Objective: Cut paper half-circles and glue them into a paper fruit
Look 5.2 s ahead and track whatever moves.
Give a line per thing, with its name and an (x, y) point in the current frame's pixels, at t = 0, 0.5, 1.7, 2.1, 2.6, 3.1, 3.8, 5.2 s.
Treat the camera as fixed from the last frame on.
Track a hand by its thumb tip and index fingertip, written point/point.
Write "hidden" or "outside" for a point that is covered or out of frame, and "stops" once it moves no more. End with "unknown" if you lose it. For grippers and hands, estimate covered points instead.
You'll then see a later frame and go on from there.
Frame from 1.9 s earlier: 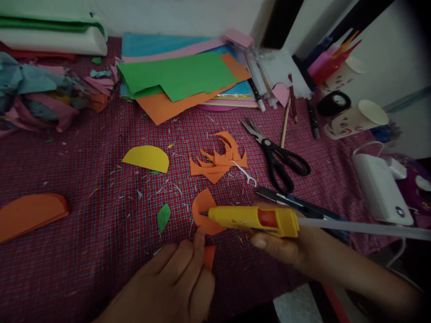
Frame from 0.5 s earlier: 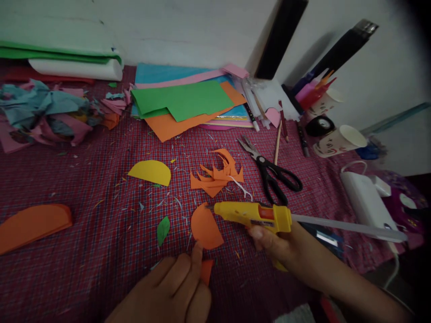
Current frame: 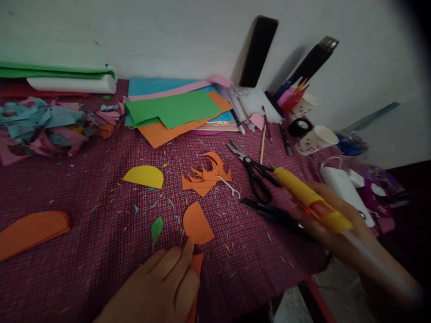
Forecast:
yellow hot glue gun: (311, 200) (298, 183) stops
orange paper half-circle: hidden hidden hidden hidden hidden hidden (196, 232) (210, 248)
stack of folded orange paper pieces: (197, 267) (185, 275) (188, 247) (184, 231) (191, 219) (189, 223) (187, 238) (196, 274)
left hand: (182, 276)/(192, 275) (165, 273)/(193, 258) (182, 257)/(190, 233) (182, 238)/(187, 224) (193, 227)/(193, 228) (187, 227)/(194, 227) (182, 241)/(192, 209) (205, 276)/(203, 284)
right hand: (289, 211)/(293, 194) (301, 193)/(299, 179) (197, 260)/(200, 253) (192, 240)/(194, 238) (196, 230)/(193, 234) (206, 225)/(206, 232) (204, 225)/(209, 234) (210, 239)/(207, 237)

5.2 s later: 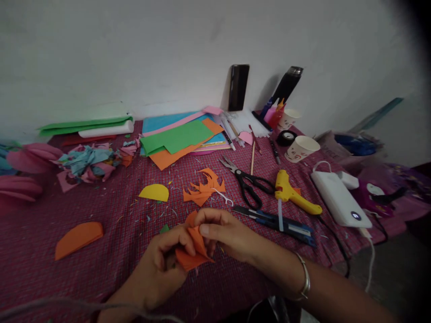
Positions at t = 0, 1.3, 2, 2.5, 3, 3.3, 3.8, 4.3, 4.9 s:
orange paper half-circle: (198, 240) (202, 214) (181, 226) (179, 226) (178, 227) (187, 229) (195, 232) stops
stack of folded orange paper pieces: (189, 259) (122, 234) hidden hidden hidden hidden hidden hidden hidden
left hand: (197, 263)/(193, 265) (149, 226)/(152, 232) (161, 249)/(175, 239) (165, 241)/(172, 237) (161, 246)/(175, 237) (167, 249)/(182, 241) (169, 249)/(187, 243) (171, 242)/(189, 237) (171, 248)/(184, 239)
right hand: (197, 232)/(198, 234) (205, 209)/(208, 207) (215, 218)/(206, 221) (215, 226)/(202, 225) (216, 228)/(204, 231) (215, 228)/(204, 232) (215, 229)/(205, 232) (215, 228)/(207, 233) (218, 221)/(210, 222)

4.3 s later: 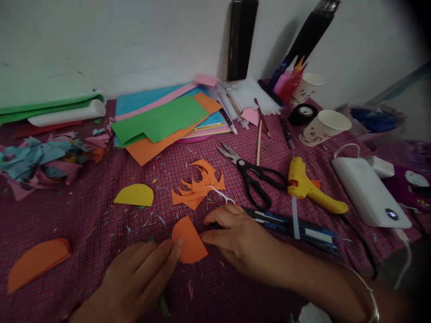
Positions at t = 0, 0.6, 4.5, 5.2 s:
left hand: (155, 264)/(179, 253) (154, 274)/(173, 257) unknown
right hand: (212, 239)/(202, 246) (215, 234)/(205, 235) (210, 241)/(212, 251) (211, 244)/(204, 251)

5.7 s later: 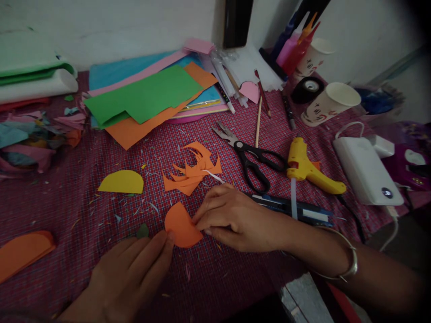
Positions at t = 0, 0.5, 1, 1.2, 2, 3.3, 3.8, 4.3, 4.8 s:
orange paper half-circle: (182, 226) (182, 226) (182, 226) (182, 226) (182, 226) (182, 226) (184, 235) (189, 246) hidden
orange paper half-circle: (182, 226) (182, 226) (182, 226) (182, 226) (182, 226) (182, 226) (183, 233) (186, 243) hidden
left hand: (154, 261)/(173, 249) (154, 260)/(173, 248) (155, 260)/(175, 248) (156, 260)/(174, 249) (160, 262)/(176, 249) (165, 238)/(169, 227) (172, 229)/(175, 216) (182, 256)/(168, 269) unknown
right hand: (207, 228)/(201, 240) (206, 233)/(201, 241) (206, 233)/(202, 241) (206, 233)/(201, 242) (205, 233)/(196, 237) (206, 222)/(194, 228) (208, 223)/(197, 228) (210, 230)/(195, 231) unknown

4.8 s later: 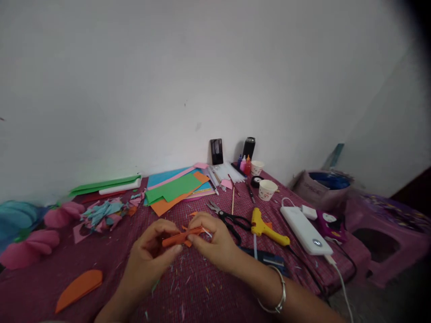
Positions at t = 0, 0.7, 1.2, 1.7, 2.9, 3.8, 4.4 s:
yellow hot glue gun: (262, 226) (262, 226) (262, 226) (262, 226) (262, 226) (258, 222) (242, 228)
orange paper half-circle: (182, 238) (185, 237) (185, 235) (180, 252) (182, 258) (188, 267) (188, 268)
orange paper half-circle: (181, 237) (184, 235) (185, 234) (180, 250) (177, 244) (188, 266) (188, 267)
left hand: (178, 243)/(177, 240) (183, 232)/(184, 235) (180, 233)/(179, 243) (180, 227)/(170, 248) (167, 223)/(175, 223) (178, 295)/(194, 288) (189, 298)/(199, 291)
right hand: (188, 235)/(190, 241) (194, 228)/(191, 235) (197, 227)/(195, 234) (186, 239)/(182, 245) (183, 253)/(185, 261) (267, 232)/(259, 215) unknown

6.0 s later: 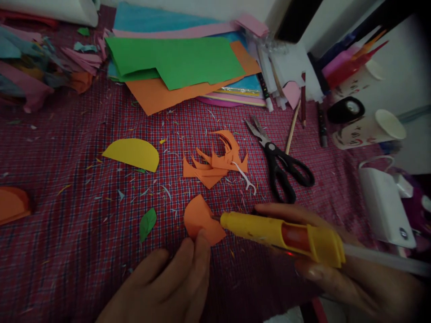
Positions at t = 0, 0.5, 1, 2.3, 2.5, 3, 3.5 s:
yellow hot glue gun: (286, 236) (300, 256) (297, 256) (264, 223) (261, 228) (263, 239) (256, 235)
left hand: (195, 285)/(210, 261) (203, 282)/(208, 259) (200, 274)/(208, 255) (202, 279)/(207, 258) (195, 284)/(203, 265) (191, 290)/(201, 269) (203, 288)/(202, 267)
right hand: (293, 265)/(268, 211) (303, 281)/(275, 228) (301, 282)/(274, 227) (264, 248)/(237, 210) (265, 256)/(237, 217) (269, 267)/(240, 222) (261, 261)/(231, 223)

